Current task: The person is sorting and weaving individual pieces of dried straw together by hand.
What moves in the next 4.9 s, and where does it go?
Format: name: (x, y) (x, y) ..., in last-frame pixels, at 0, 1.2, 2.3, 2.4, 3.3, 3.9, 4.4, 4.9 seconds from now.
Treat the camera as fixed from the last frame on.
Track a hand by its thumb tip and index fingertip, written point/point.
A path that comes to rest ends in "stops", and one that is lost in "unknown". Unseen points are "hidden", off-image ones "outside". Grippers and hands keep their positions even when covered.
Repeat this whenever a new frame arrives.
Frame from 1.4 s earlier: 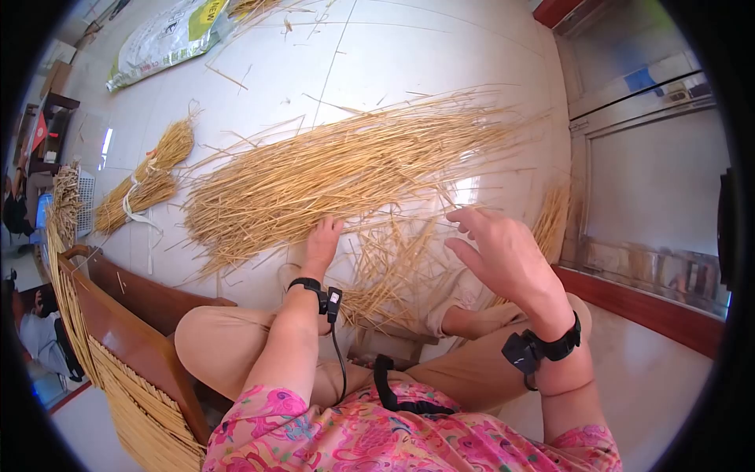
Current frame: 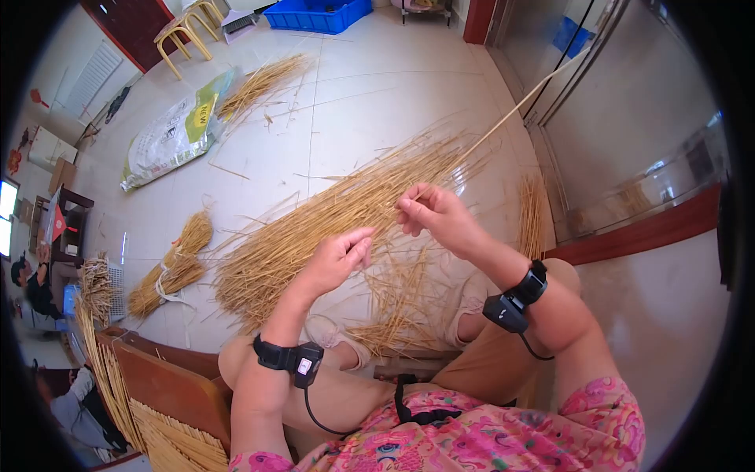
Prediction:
long dried straw stalk: (470, 150) (458, 146) (441, 148) (443, 147) (445, 145) (464, 143) (453, 142) (447, 145)
short straw sheath piece: hidden hidden hidden hidden hidden (357, 236) (376, 210) (382, 208)
left hand: (370, 239)/(380, 232) (368, 232)/(370, 232) (378, 239)/(379, 238) (378, 238)/(379, 237) (376, 226)/(379, 227) (338, 206)/(344, 209) (378, 231)/(380, 229) (371, 226)/(374, 231)
right hand: (403, 202)/(399, 207) (428, 171)/(426, 180) (412, 186)/(413, 194) (406, 197)/(405, 202) (394, 212)/(394, 216) (398, 207)/(397, 206) (411, 191)/(410, 191) (388, 221)/(388, 222)

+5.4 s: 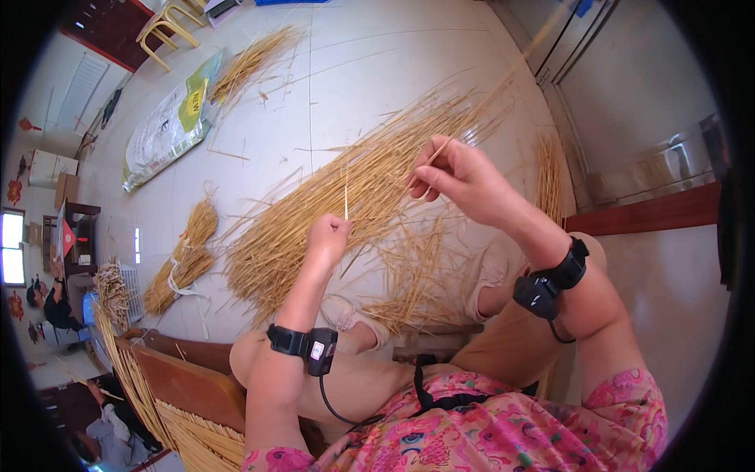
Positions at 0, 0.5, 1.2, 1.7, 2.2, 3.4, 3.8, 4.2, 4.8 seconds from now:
long dried straw stalk: (481, 107) (480, 92) (467, 107) (466, 137) (454, 159) (494, 114) (535, 86) (494, 120) (264, 124)
left hand: (348, 223)/(345, 228) (380, 216)/(385, 212) (354, 207)/(351, 204) (371, 204)/(365, 190) (375, 208)/(372, 202) (278, 190)/(280, 197) (368, 233)/(363, 195) (354, 207)/(340, 177) (260, 173)/(266, 170)
right hand: (419, 170)/(422, 173) (410, 168)/(412, 175) (422, 153)/(422, 140) (404, 170)/(396, 176) (387, 193)/(387, 199) (464, 119)/(456, 126) (510, 83)/(500, 87) (427, 148)/(420, 153) (386, 203)/(383, 197)

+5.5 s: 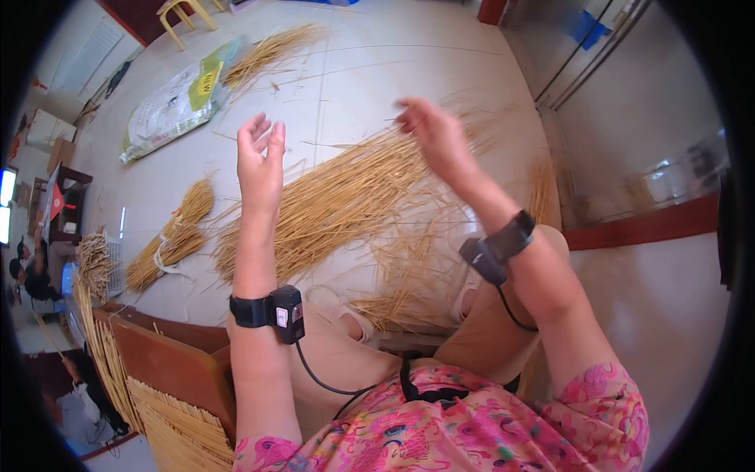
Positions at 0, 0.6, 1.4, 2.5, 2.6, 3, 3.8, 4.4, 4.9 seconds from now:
long dried straw stalk: (529, 173) (583, 206) hidden hidden hidden hidden hidden hidden hidden
long dried straw stalk: hidden hidden (432, 222) (428, 102) (428, 97) (474, 95) (480, 94) (510, 75) (495, 83)
left hand: (278, 126)/(268, 118) (348, 200)/(339, 184) (365, 245)/(367, 238) (337, 198)/(338, 193) (335, 198)/(337, 196) (374, 219)/(373, 215) (347, 164)/(355, 166) (337, 176)/(341, 181) (381, 183)/(373, 154)
right hand: (410, 116)/(399, 108) (576, 277)/(573, 275) (547, 175)/(542, 182) (450, 144)/(454, 148) (430, 153)/(432, 149) (409, 151)/(412, 157) (409, 147)/(407, 153) (471, 97)/(463, 104) (416, 142)/(408, 152)

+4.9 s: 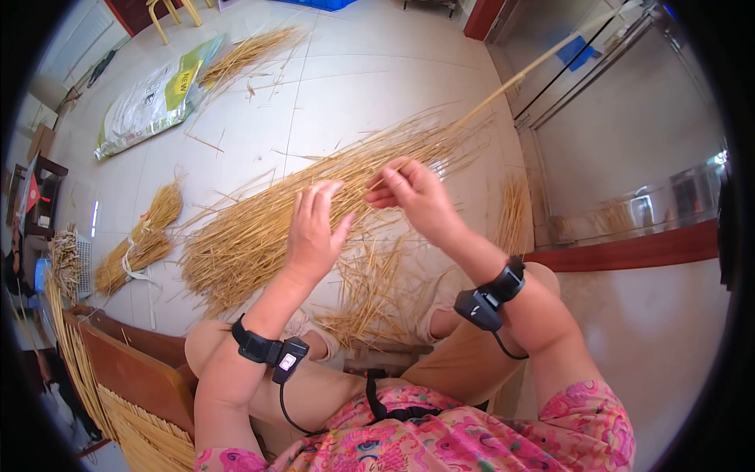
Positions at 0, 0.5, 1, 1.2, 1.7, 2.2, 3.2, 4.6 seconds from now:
long dried straw stalk: (478, 109) (434, 115) (443, 137) (434, 165) (433, 167) (455, 140) (442, 139) (467, 130)
left hand: (348, 209)/(341, 180) (309, 205)/(309, 200) (330, 214)/(327, 208) (344, 214)/(342, 210) (298, 182)/(308, 195) (225, 171)/(240, 181) (300, 202)/(291, 190) (339, 217)/(343, 219)
right hand: (387, 168)/(379, 177) (442, 120)/(437, 130) (409, 152)/(397, 159) (367, 196)/(355, 200) (380, 188)/(369, 196) (445, 139)/(432, 146) (537, 111)/(524, 108) (482, 112)/(473, 119)

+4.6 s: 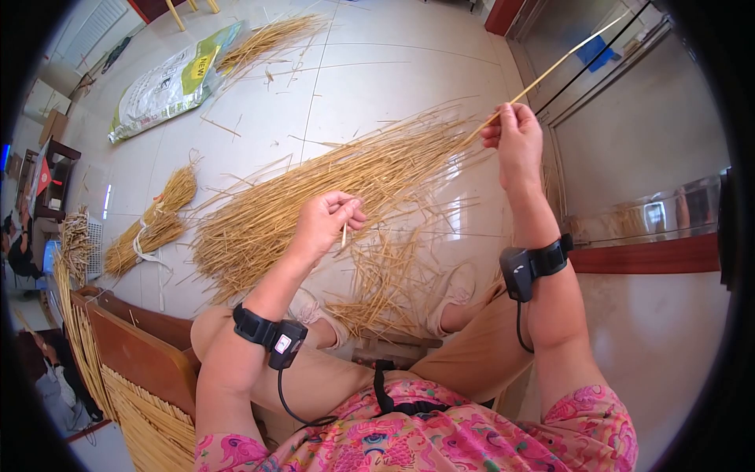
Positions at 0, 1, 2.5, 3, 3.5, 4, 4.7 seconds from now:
long dried straw stalk: (490, 120) (477, 110) (436, 128) (445, 132) (427, 135) (419, 147) (461, 90)
left hand: (357, 202)/(361, 205) (345, 215)/(347, 206) (337, 195)/(339, 188) (346, 198)/(345, 199) (354, 181)/(354, 178) (359, 187)/(359, 180) (309, 178)/(309, 177)
right hand: (505, 104)/(496, 109) (449, 121)/(437, 127) (492, 104)/(476, 107) (492, 105)/(483, 121) (455, 126)/(440, 130) (379, 206)/(374, 195) (548, 96)/(537, 96)

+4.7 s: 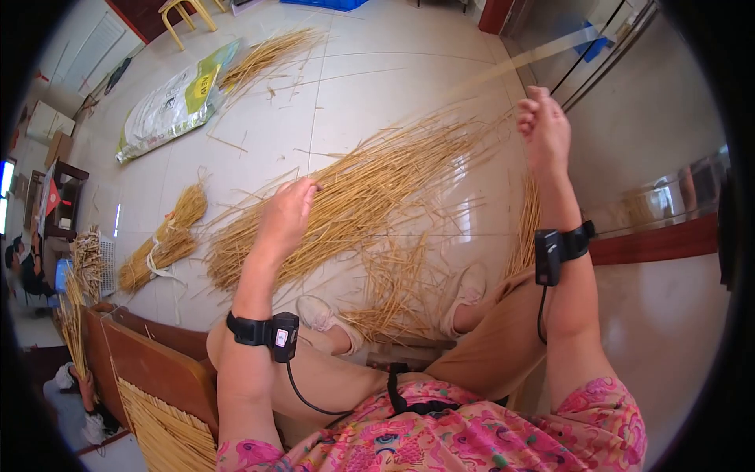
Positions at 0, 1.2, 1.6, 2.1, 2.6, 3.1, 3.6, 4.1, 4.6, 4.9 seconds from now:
long dried straw stalk: (454, 94) (560, 107) (555, 223) hidden hidden hidden hidden hidden hidden hidden
long dried straw stalk: hidden hidden hidden hidden hidden (342, 179) (341, 162) (386, 122) (517, 129) (507, 107)
left hand: (314, 189)/(314, 188) (322, 257)/(319, 256) (311, 255)/(307, 246) (293, 234)/(290, 230) (282, 223)/(281, 214) (276, 217)/(276, 213) (228, 219)/(229, 213) (251, 209)/(254, 202) (377, 204)/(377, 194) (380, 192)/(381, 191)
right hand: (539, 92)/(529, 93) (573, 203)/(574, 206) (552, 331)/(554, 334) (610, 194)/(602, 194) (397, 220)/(395, 213) (394, 207)/(393, 201) (408, 211)/(408, 206) (416, 209)/(418, 203) (403, 177)/(401, 182) (400, 179)/(400, 185)

